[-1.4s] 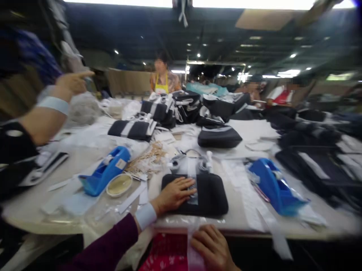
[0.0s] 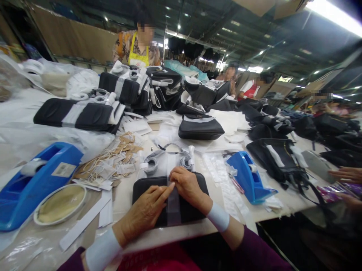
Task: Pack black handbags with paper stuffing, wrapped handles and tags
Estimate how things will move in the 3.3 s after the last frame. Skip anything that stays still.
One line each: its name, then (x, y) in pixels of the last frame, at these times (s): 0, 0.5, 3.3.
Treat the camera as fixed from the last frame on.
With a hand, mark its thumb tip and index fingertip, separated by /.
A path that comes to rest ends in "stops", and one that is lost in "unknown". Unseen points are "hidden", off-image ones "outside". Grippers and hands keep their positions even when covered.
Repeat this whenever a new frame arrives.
left hand: (162, 203)/(175, 186) (160, 207)/(176, 195) (168, 210)/(182, 203)
right hand: (173, 180)/(172, 184) (170, 180)/(172, 184) (277, 212)/(280, 218)

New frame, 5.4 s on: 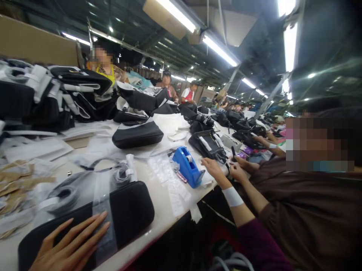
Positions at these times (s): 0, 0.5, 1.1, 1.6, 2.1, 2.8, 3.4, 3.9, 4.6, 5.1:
right hand: (199, 159)/(197, 162) (200, 164)/(199, 164) (197, 187)/(198, 191) (95, 211)/(100, 213) (86, 213)/(90, 211) (82, 208)/(74, 200) (115, 173)/(116, 163) (128, 182)/(136, 173) (125, 156)/(127, 155) (117, 148)/(117, 148)

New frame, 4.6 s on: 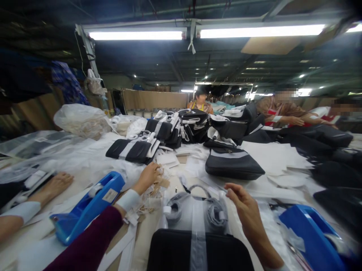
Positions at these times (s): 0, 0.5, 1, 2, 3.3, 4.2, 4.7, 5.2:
brown hang tag with string: hidden (162, 161) (144, 155) (130, 176) (119, 186) (107, 198) (131, 215) (183, 197)
left hand: (161, 169)/(161, 169) (166, 149)/(165, 150) (149, 140)/(148, 142) (126, 164)/(122, 168) (102, 184)/(112, 175) (115, 178)/(122, 173) unknown
right hand: (229, 189)/(227, 186) (221, 178)/(219, 176) (182, 170)/(177, 166) (138, 159)/(143, 159) (123, 178)/(131, 169) (100, 202)/(108, 195) (117, 210)/(113, 207) (174, 175)/(175, 174)

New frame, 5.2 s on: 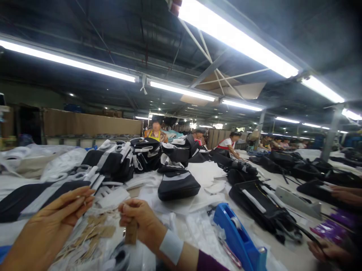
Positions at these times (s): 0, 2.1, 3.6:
brown hang tag with string: (131, 231) (161, 208) (164, 211)
left hand: (89, 199)/(89, 188) (161, 213)/(158, 212) (160, 207)/(165, 204)

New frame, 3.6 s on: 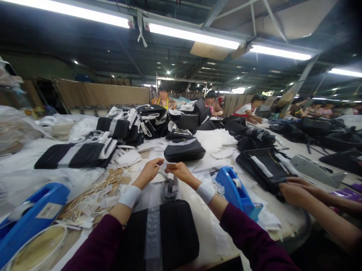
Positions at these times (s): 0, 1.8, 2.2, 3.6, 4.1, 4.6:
black handbag with wrapped handles: (158, 235) (152, 242) (154, 234) (63, 138) (72, 143) (81, 137)
translucent plastic strip: (153, 235) (152, 241) (156, 235) (65, 139) (69, 146) (78, 139)
left hand: (162, 167)/(167, 165) (125, 223)/(131, 222) (126, 216)/(131, 216) (46, 125)/(50, 130) (60, 138)/(63, 139) (66, 131)/(67, 130)
right hand: (165, 171)/(164, 173) (179, 207)/(178, 210) (179, 203)/(175, 211) (92, 130)/(95, 131) (96, 137)/(101, 134) (104, 131)/(111, 128)

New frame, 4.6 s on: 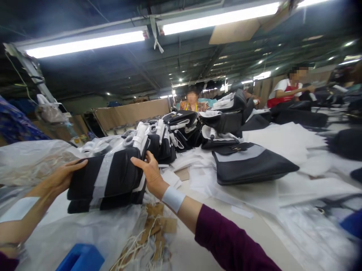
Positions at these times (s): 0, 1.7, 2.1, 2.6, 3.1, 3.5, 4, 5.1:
black handbag with wrapped handles: (105, 174) (133, 180) stops
translucent plastic strip: (102, 175) hidden hidden hidden (120, 246) (120, 246) hidden hidden
white foam sheet: hidden hidden hidden (333, 176) hidden hidden hidden outside
right hand: (134, 159)/(142, 151) outside unknown

